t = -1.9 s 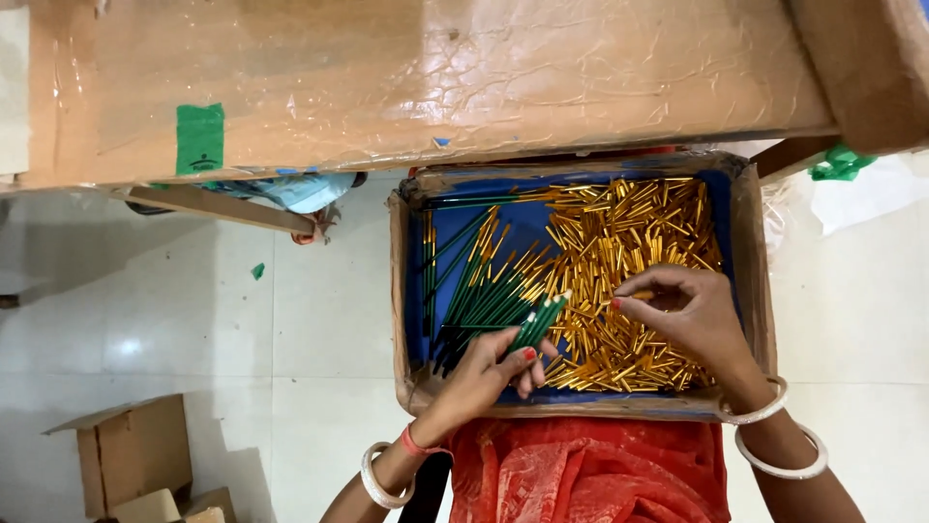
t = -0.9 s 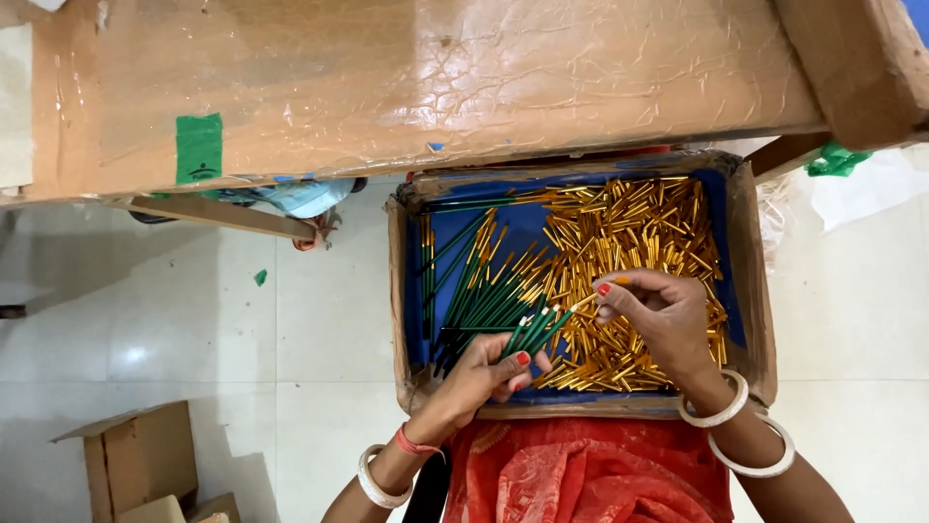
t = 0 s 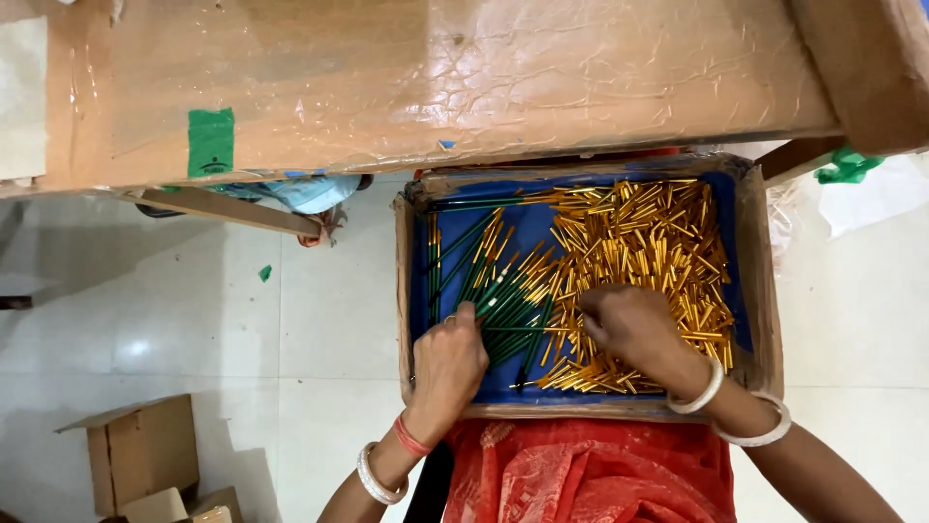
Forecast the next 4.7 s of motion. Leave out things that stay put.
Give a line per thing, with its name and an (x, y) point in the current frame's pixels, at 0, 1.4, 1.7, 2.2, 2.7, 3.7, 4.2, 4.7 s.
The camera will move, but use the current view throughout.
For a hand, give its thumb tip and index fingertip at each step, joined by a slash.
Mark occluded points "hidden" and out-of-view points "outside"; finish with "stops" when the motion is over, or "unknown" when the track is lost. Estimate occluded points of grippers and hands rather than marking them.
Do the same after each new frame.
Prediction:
small bunch of green brush handles: (483, 298) (491, 311) (546, 326) (557, 336) (541, 337) (544, 337) (556, 351) (555, 350)
gold brush ferrule: hidden hidden hidden (622, 284) (585, 298) hidden hidden hidden
gold brush ferrule: hidden hidden hidden hidden hidden (587, 294) (588, 317) (585, 321)
left hand: (471, 322)/(469, 318) (499, 324)/(505, 316) (539, 349)/(561, 337) (546, 351)/(565, 358) (539, 350)/(550, 344) (542, 341)/(560, 352) (552, 350)/(571, 369) (551, 351)/(568, 365)
right hand: (590, 317)/(592, 322) (589, 307)/(602, 301) (594, 300)/(606, 308) (624, 290)/(612, 282) (583, 311)/(573, 303) (592, 301)/(592, 289) (604, 302)/(594, 298) (606, 305)/(599, 301)

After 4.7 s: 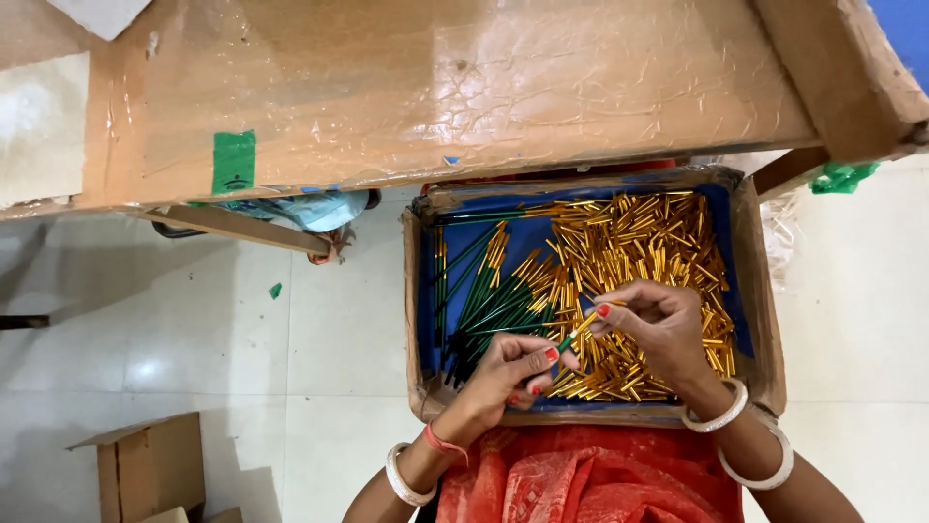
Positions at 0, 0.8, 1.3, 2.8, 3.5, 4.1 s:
bundle of green brushes with gold tips: (504, 302) (481, 301) (468, 307) (491, 288) (475, 283) (453, 283)
left hand: (555, 350)/(572, 364) (536, 334)/(515, 315) (493, 355)/(491, 342) (491, 323)/(473, 292) (483, 318)/(479, 320) (480, 323)/(477, 317)
right hand: (609, 306)/(602, 302) (527, 267)/(527, 248) (495, 250)/(486, 248) (539, 275)/(522, 263) (561, 285)/(550, 276) (466, 329)/(474, 336)

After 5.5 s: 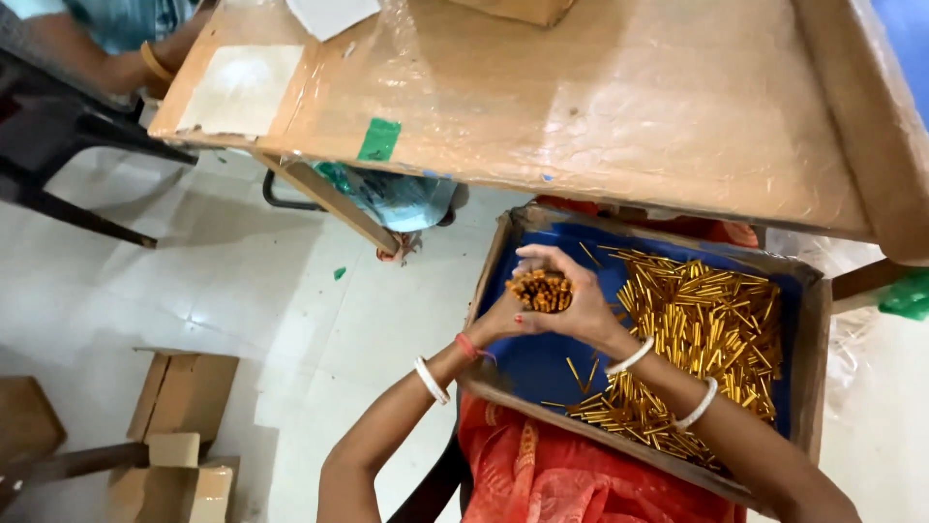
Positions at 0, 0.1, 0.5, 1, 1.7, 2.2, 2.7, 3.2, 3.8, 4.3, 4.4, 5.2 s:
bundle of green brushes with gold tips: (541, 292) (544, 295) (554, 296) (606, 221) (640, 4) (634, 73) (650, 134) outside outside outside stops
open cardboard box of brush handles: (508, 7) (508, 7) (508, 7) (508, 7) (508, 7) (508, 7) (508, 7) (508, 7) (508, 7) (508, 7) (508, 7) outside
left hand: (554, 325)/(559, 285) (553, 321)/(557, 268) (562, 328)/(560, 276) (580, 265)/(562, 240) (646, 83)/(634, 23) (633, 127)/(634, 59) (617, 160)/(628, 123) (652, 143)/(674, 95) (648, 145)/(664, 121) (652, 128)/(668, 109) (644, 127)/(666, 106) outside
right hand: (515, 324)/(520, 258) (516, 320)/(520, 257) (521, 329)/(518, 264) (550, 233)/(555, 208) (582, 1)/outside (585, 81)/(588, 63) (602, 115)/(609, 100) outside outside outside outside outside

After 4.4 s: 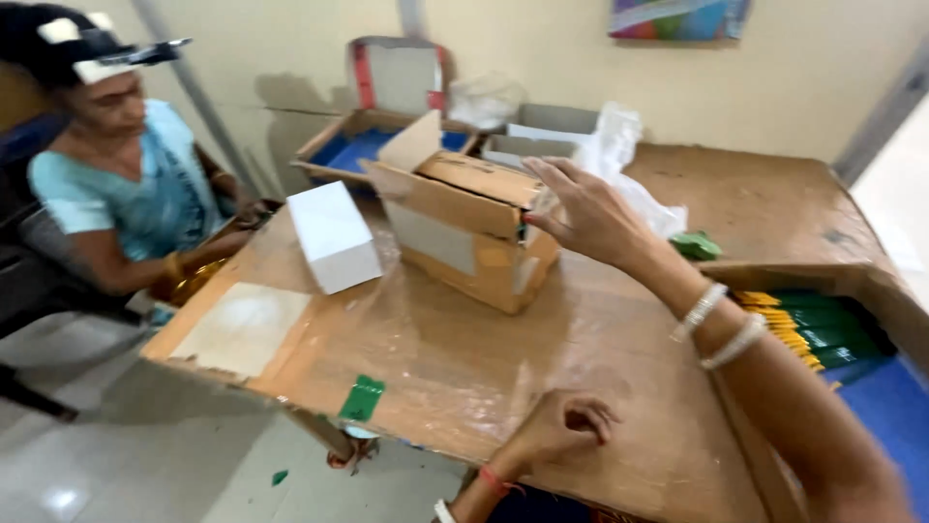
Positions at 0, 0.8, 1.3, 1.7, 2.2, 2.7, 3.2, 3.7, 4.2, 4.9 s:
large bundle of green brush handles: hidden hidden hidden hidden (473, 220) (485, 200) (461, 260) (526, 357) (537, 505) outside
left hand: (594, 433)/(611, 418) (473, 217)/(461, 209) (520, 227)/(495, 216) (519, 228)/(489, 214) (506, 224)/(492, 207) (456, 204)/(457, 199) (461, 317)/(449, 293) (534, 386)/(536, 360) outside/(534, 489) outside
right hand: (525, 219)/(527, 156) (477, 288)/(469, 277) (474, 287)/(466, 278) (477, 290)/(467, 280) (480, 293)/(472, 285) (476, 292)/(471, 282) (472, 333)/(463, 295) (502, 388)/(509, 353) outside/(500, 492) outside

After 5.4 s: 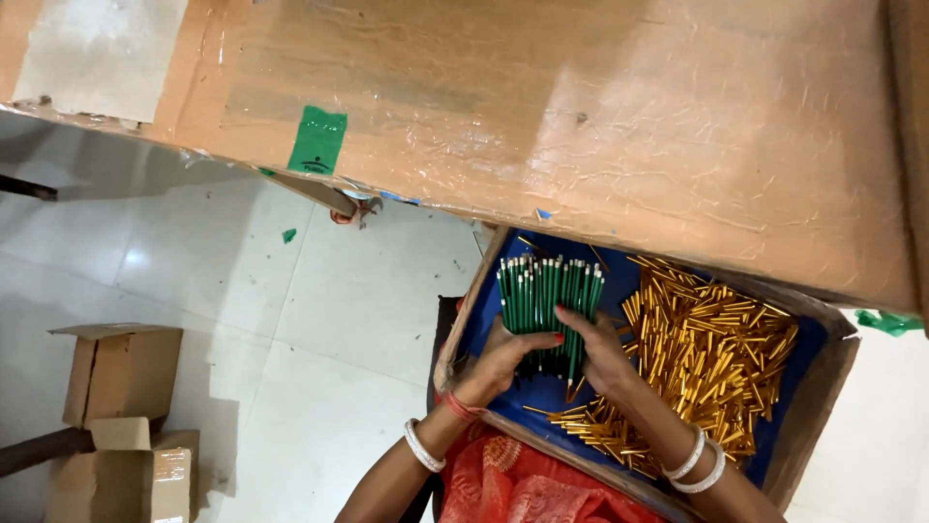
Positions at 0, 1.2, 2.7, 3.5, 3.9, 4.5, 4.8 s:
large bundle of green brush handles: (546, 308) (521, 311) (543, 318) (563, 323) (560, 321) (562, 325) (540, 317)
bunch of green handles with black ends: hidden (604, 315) (702, 110) stops
left hand: (558, 340)/(558, 315) (553, 343)/(554, 321) (567, 354)/(569, 332) (573, 352)/(577, 333) (574, 350)/(575, 325) (574, 356)/(573, 332) (571, 344)/(572, 331)
right hand: (559, 313)/(556, 307) (585, 316)/(580, 314) (672, 225)/(693, 174) (584, 326)/(576, 320) (586, 326)/(578, 320) (589, 327)/(580, 328) (626, 318)/(617, 319)

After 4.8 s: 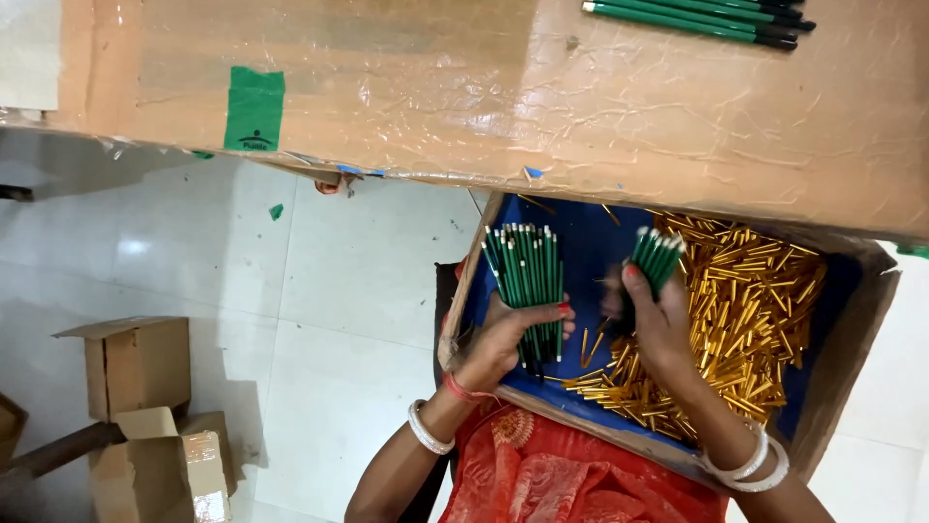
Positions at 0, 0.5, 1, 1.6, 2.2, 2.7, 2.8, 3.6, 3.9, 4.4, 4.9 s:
large bundle of green brush handles: (528, 285) (540, 288) (557, 302) (576, 318) (582, 328) (579, 331) (579, 332) (609, 337) (616, 341) (618, 332) (618, 302)
few green brush handles: hidden hidden hidden hidden hidden hidden hidden (527, 309) (512, 290) outside outside
left hand: (563, 312)/(564, 297) (567, 316)/(567, 300) (579, 340)/(586, 323) (584, 357)/(592, 328) (575, 363)/(578, 346) (570, 366)/(578, 341) (570, 366)/(579, 342) (541, 335)/(550, 362) (528, 314)/(518, 351) outside outside
right hand: (622, 278)/(612, 279) (586, 351)/(569, 335) (590, 296)/(598, 282) (567, 324)/(570, 301) (571, 331)/(577, 307) (563, 338)/(562, 318) (562, 338)/(561, 316) (583, 330)/(587, 293) (599, 350)/(593, 300) (600, 350)/(584, 294) (602, 335)/(582, 287)

